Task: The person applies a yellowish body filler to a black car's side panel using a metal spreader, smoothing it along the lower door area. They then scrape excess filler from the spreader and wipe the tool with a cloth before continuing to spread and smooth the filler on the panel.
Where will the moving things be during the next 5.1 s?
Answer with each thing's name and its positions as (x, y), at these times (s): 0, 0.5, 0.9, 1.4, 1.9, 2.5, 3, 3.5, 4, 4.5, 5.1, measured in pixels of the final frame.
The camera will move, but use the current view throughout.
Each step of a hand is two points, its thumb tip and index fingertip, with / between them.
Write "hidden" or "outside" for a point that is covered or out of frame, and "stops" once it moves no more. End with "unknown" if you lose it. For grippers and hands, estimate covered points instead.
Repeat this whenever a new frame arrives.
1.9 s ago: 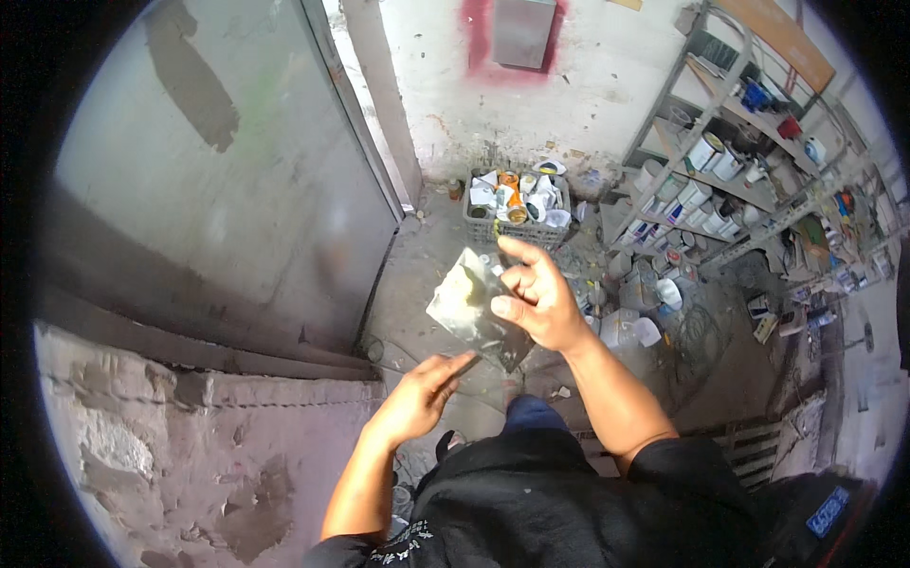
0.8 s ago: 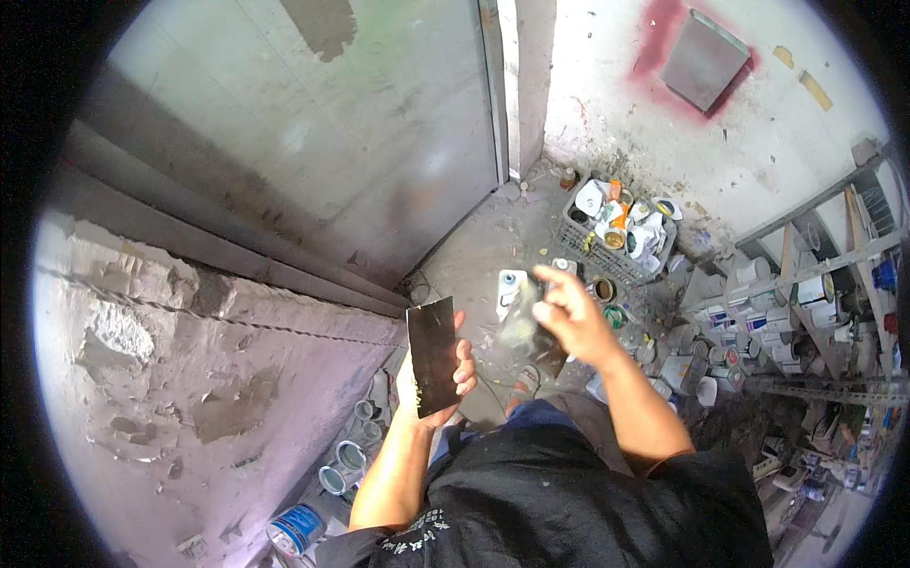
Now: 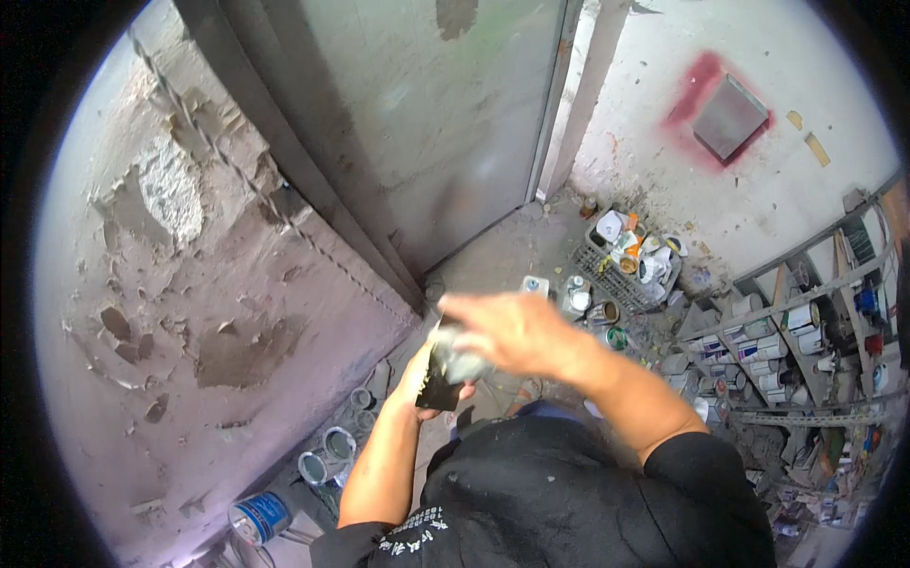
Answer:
metal spreader with yellow filler residue: (462, 355) (444, 389) (450, 319) (486, 375) (478, 374) (498, 281) (524, 284) (489, 355) (494, 371) (489, 378) (494, 359)
dark metal spreader: (441, 375) (453, 328) (442, 362) (444, 310) (440, 297) (444, 302) (431, 300) (423, 298) (416, 298) (413, 300) (440, 305)
left hand: (434, 321)/(470, 338) (433, 318)/(469, 327) (432, 314)/(464, 318) (415, 301)/(456, 303) (417, 289)/(457, 295) (433, 287)/(415, 274) (427, 301)/(400, 272) (397, 295)/(396, 274) (408, 316)/(383, 275) (406, 332)/(377, 285) (429, 333)/(422, 284)
right hand: (462, 334)/(455, 295) (446, 366)/(436, 329) (466, 310)/(473, 257) (470, 337)/(482, 302) (466, 333)/(484, 295) (493, 249)/(504, 230) (525, 263)/(528, 233) (502, 335)/(508, 286) (502, 359)/(519, 298) (497, 370)/(499, 322) (498, 343)/(499, 297)

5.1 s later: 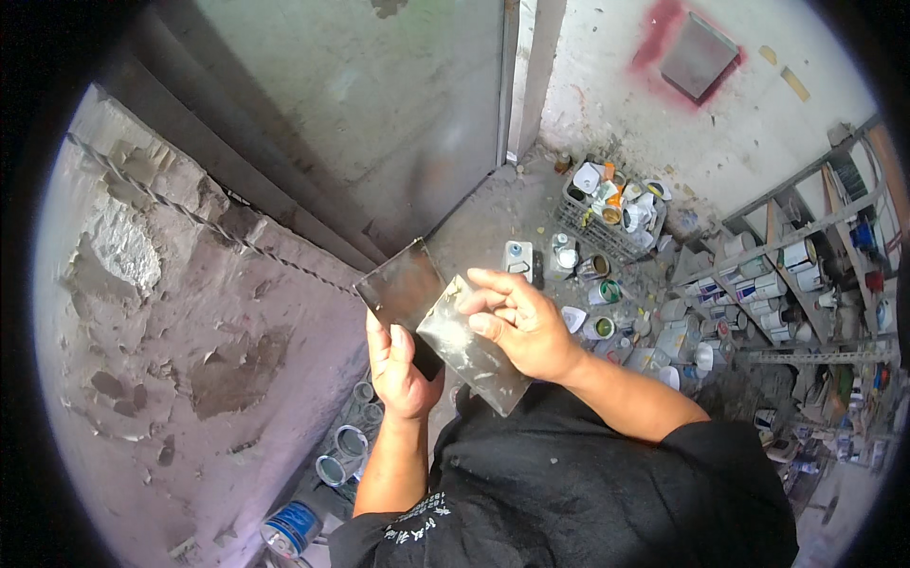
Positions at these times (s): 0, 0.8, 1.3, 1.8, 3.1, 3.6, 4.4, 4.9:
metal spreader with yellow filler residue: (473, 345) (457, 355) (457, 343) (463, 305) hidden (491, 271) (501, 341) (478, 310)
dark metal spreader: (405, 298) (401, 292) (405, 299) hidden (411, 330) (421, 330) (446, 350) (420, 359)
left hand: (398, 331)/(383, 280) (417, 348)/(397, 281) (417, 346)/(399, 288) (430, 380)/(442, 346) (410, 331)/(389, 309) (423, 333)/(407, 312) (445, 308)/(447, 308) (418, 323)/(425, 334)
right hand: (474, 328)/(469, 278) (451, 321)/(444, 267) (454, 315)/(449, 267) (472, 290)/(464, 261) (512, 344)/(495, 312) (507, 264)/(508, 218) (485, 327)/(467, 285) (490, 296)/(490, 253)

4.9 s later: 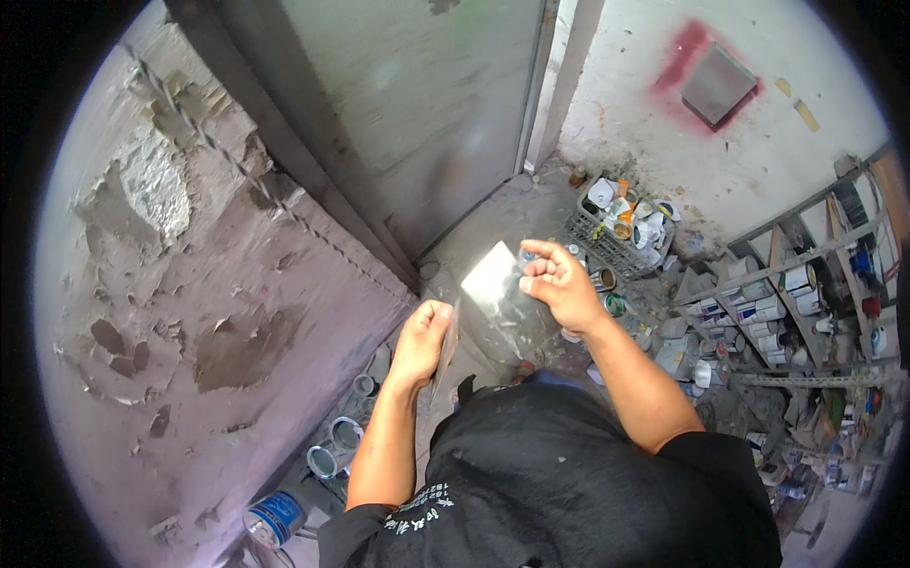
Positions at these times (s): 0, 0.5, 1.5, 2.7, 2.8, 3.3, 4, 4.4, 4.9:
metal spreader with yellow filler residue: (508, 300) (465, 383) (486, 372) outside outside outside outside outside outside
dark metal spreader: (445, 345) (407, 342) (412, 386) outside outside outside hidden hidden outside
left hand: (447, 308)/(452, 321) (390, 315)/(418, 314) (417, 385)/(371, 379) outside outside outside outside outside outside
right hand: (521, 286)/(522, 246) (468, 361)/(450, 326) (474, 354)/(447, 332) outside outside outside outside outside outside

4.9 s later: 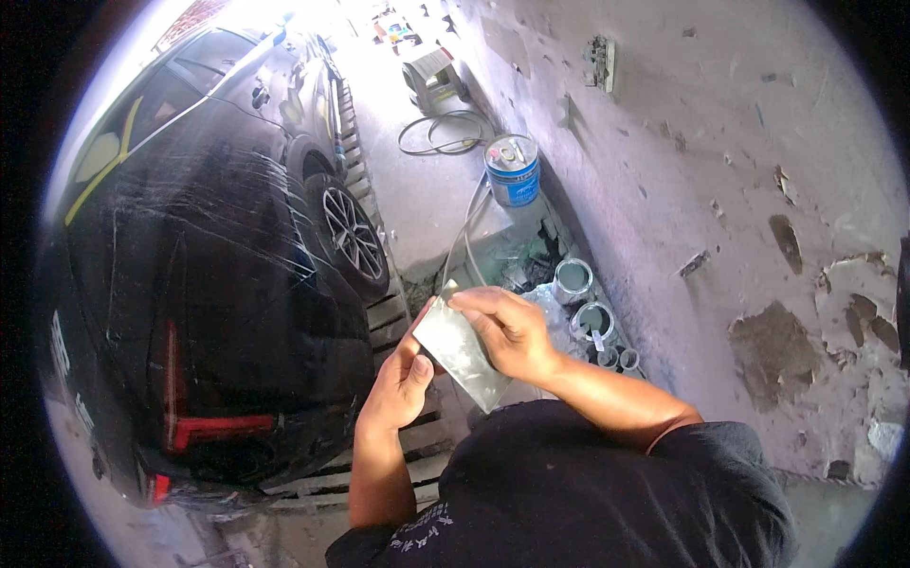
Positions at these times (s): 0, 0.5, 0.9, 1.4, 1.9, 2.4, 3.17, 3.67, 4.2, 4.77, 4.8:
metal spreader with yellow filler residue: (461, 354) (473, 355) (481, 357) (489, 366) (507, 343) (497, 351) (499, 300) (463, 327) (485, 329) (510, 381) (510, 379)
dark metal spreader: (428, 355) (429, 363) (421, 332) (419, 332) (430, 361) (449, 342) (453, 352) (459, 385) (471, 386) (439, 393) (431, 391)
left hand: (429, 361)/(436, 313) (389, 349)/(437, 314) (436, 355)/(407, 302) (440, 354)/(387, 304) (410, 330)/(407, 318) (433, 347)/(435, 323) (436, 349)/(438, 334) (443, 354)/(442, 335) (457, 370)/(456, 362) (421, 373)/(422, 364) (411, 370)/(412, 359)
right hand: (468, 309)/(458, 297) (482, 321)/(468, 306) (493, 321)/(487, 301) (492, 329)/(488, 306) (511, 311)/(509, 285) (495, 330)/(486, 309) (508, 286)/(506, 264) (484, 309)/(467, 290) (487, 340)/(467, 297) (492, 365)/(473, 336) (494, 361)/(477, 334)

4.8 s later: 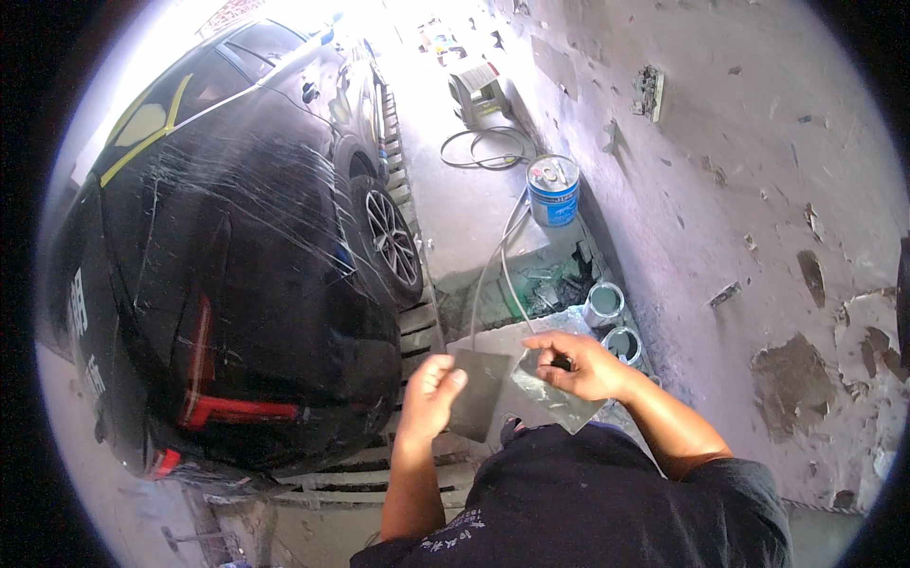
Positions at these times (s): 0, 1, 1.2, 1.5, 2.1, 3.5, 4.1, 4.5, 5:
metal spreader with yellow filler residue: (556, 389) (524, 389) (538, 367) (550, 349) (544, 365) (554, 339) (515, 348) (524, 308) (526, 243)
dark metal spreader: (475, 395) (468, 372) (476, 377) (486, 378) (461, 360) (452, 369) (468, 383) (472, 361) (462, 290)
left hand: (458, 372)/(460, 362) (463, 366)/(463, 337) (464, 368)/(464, 350) (483, 370)/(469, 349) (462, 359)/(440, 340) (435, 349)/(445, 342) (478, 344)/(481, 346) (479, 323)/(477, 332) (463, 263)/(461, 270)
right hand: (542, 371)/(529, 343) (543, 376)/(532, 342) (561, 357)/(563, 306) (567, 353)/(574, 306) (561, 375)/(550, 335) (548, 327)/(556, 277) (504, 343)/(503, 298) (521, 296)/(527, 259) (519, 230)/(520, 206)

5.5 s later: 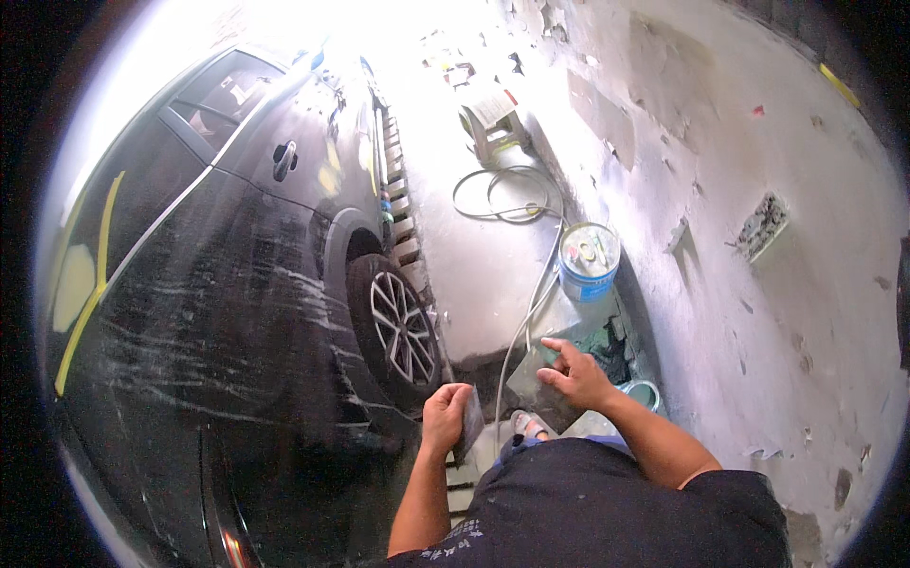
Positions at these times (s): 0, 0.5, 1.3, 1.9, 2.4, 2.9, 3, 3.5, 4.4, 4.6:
metal spreader with yellow filler residue: (546, 388) (502, 287) (443, 131) (404, 116) (401, 112) (405, 97) stops
dark metal spreader: (468, 422) (454, 325) (444, 134) (422, 105) (396, 89) (406, 81) stops
left hand: (467, 390)/(470, 387) (451, 286)/(456, 280) (429, 134)/(437, 135) (401, 116)/(402, 113) (395, 108)/(392, 106) (400, 93)/(395, 91) (404, 92)/(400, 91) stops
right hand: (543, 376)/(547, 341) (499, 273)/(504, 246) (457, 139)/(450, 108) (427, 103)/(433, 87) (404, 89)/(406, 71) (413, 82)/(412, 67) (414, 78)/(412, 63) (417, 75)/(412, 61) (414, 78)/(408, 64) (412, 82)/(405, 67)

